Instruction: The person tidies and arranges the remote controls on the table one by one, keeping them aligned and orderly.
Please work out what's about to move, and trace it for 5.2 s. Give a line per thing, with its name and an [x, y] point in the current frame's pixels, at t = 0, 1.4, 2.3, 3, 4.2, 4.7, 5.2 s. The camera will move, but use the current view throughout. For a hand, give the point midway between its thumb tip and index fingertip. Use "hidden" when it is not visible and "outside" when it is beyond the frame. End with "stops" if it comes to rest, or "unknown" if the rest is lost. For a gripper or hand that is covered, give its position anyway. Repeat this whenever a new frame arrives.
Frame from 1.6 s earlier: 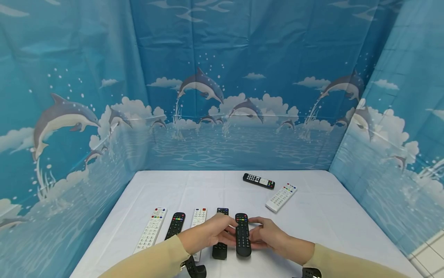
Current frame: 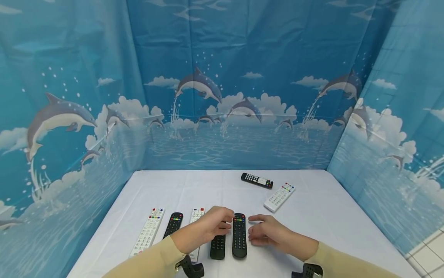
black remote with white buttons: [257, 181] [256, 181] [250, 186] [249, 189] [247, 189] [253, 197] [259, 213]
left hand: [240, 213] [242, 171] [242, 174] [245, 180] [250, 187] [255, 194] [262, 209]
right hand: [257, 226] [272, 178] [263, 180] [262, 185] [259, 188] [266, 195] [273, 211]

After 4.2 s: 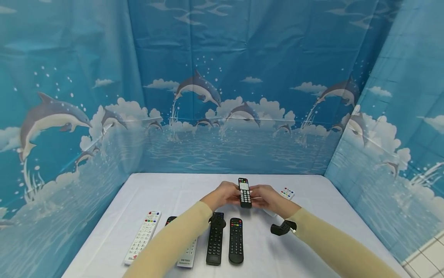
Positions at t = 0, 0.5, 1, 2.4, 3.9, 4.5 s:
black remote with white buttons: [245, 193] [251, 200] [257, 217] [259, 240] stops
left hand: [248, 190] [253, 198] [259, 213] [259, 226] [260, 200] [272, 192]
right hand: [257, 191] [264, 199] [270, 215] [274, 238] [292, 208] [300, 203]

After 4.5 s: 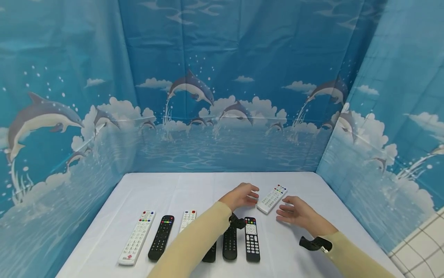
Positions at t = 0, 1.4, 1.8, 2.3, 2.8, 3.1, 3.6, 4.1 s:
white remote: [272, 198] [270, 199] [272, 201] [271, 212] [270, 227] [271, 233] [272, 240] [273, 239]
left hand: [265, 190] [272, 202] [274, 205] [275, 217] [274, 231] [273, 239] [273, 235] [275, 234]
right hand: [293, 200] [284, 203] [286, 205] [286, 215] [286, 230] [287, 236] [289, 242] [289, 242]

